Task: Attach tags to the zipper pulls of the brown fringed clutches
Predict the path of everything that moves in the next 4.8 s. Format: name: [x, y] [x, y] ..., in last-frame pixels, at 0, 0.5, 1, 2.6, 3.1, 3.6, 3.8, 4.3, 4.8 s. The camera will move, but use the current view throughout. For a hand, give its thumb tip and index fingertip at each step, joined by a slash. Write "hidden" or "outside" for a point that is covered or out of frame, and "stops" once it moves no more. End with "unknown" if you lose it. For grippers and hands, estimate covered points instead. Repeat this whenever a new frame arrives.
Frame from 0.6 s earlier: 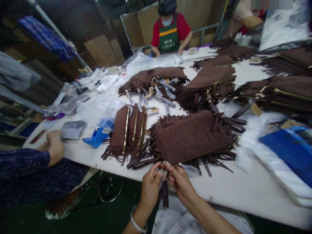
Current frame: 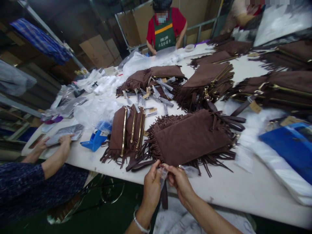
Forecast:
long clear plastic sleeve: [162, 179] [163, 178] [162, 187] hidden hidden [164, 193] [161, 198] [160, 191] [160, 195]
piece of clear tape: hidden hidden hidden hidden outside outside [216, 190] [160, 173] [161, 173]
left hand: [162, 168]/[159, 161] [163, 162]/[161, 158] [158, 171]/[161, 168] unknown
right hand: [167, 165]/[166, 176] [167, 175]/[168, 174] [167, 172]/[167, 175] outside outside outside [228, 195]/[222, 192] [165, 176]/[160, 179] [167, 179]/[160, 172]

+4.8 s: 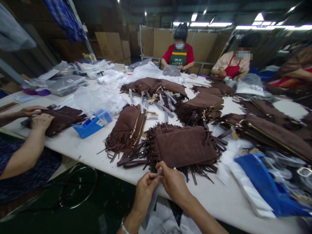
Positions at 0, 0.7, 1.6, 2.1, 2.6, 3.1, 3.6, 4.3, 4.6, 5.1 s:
long clear plastic sleeve: [156, 192] [157, 187] [162, 180] [161, 185] [159, 193] [161, 196] [165, 201] [163, 187] [167, 179] [169, 187]
left hand: [159, 178]/[160, 177] [157, 175]/[158, 178] [156, 181]/[159, 177] [159, 176]/[158, 179] [159, 178]/[154, 180] [157, 181]/[154, 176] [160, 183]/[160, 182] [162, 181]/[159, 187] [163, 180]/[161, 181] [173, 165]/[165, 172]
right hand: [164, 178]/[158, 170] [164, 178]/[163, 170] [161, 173]/[161, 180] [161, 174]/[161, 181] [162, 175]/[161, 181] [164, 176]/[162, 181] [164, 178]/[160, 180] [168, 180]/[164, 186] [193, 167]/[193, 168] [173, 176]/[175, 177]

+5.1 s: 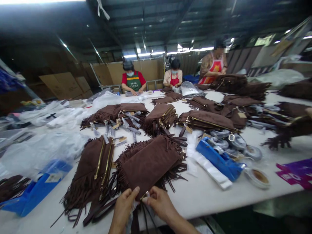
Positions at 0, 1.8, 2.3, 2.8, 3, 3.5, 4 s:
brown fringed clutch: [149, 164] [143, 162] [150, 157] [179, 127] [187, 119] [203, 102] [203, 102]
long clear plastic sleeve: [131, 218] hidden hidden hidden hidden [216, 107] [216, 107]
left hand: [139, 187]/[135, 200] [141, 178]/[139, 182] unknown
right hand: [144, 199]/[147, 199] [152, 175]/[150, 171] [165, 166]/[162, 156] unknown

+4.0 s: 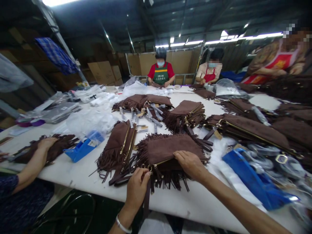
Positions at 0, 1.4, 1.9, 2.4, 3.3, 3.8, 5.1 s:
brown fringed clutch: [173, 149] [169, 154] stops
small clear plastic sleeve: hidden hidden hidden hidden hidden [220, 198] [142, 201]
right hand: [179, 159]/[174, 155] [194, 177]/[189, 171] [265, 207]/[255, 198] [257, 198]/[260, 204] unknown

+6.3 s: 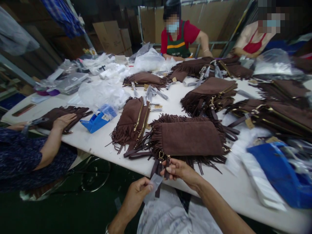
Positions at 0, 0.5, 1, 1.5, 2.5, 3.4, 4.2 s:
small clear plastic sleeve: [154, 187] [154, 187] [157, 185] [159, 183] [167, 175] [170, 170] [170, 165]
left hand: [152, 186]/[152, 190] [154, 185]/[154, 191] [154, 185]/[156, 191] [154, 186]/[157, 187] [170, 174]/[170, 173] [171, 168]/[170, 166] [170, 158]/[170, 158]
right hand: [168, 169]/[164, 165] [170, 174]/[165, 167] [165, 170]/[165, 166] [164, 169]/[167, 167] [172, 167]/[171, 169] [176, 164]/[175, 169] [174, 158]/[172, 160]

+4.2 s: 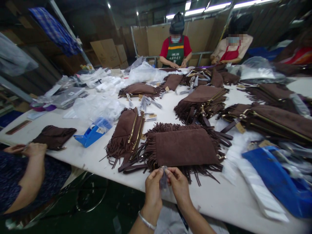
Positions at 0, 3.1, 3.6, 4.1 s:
piece of clear tape: hidden outside [235, 189] [163, 171]
right hand: [168, 170]/[166, 173] outside unknown

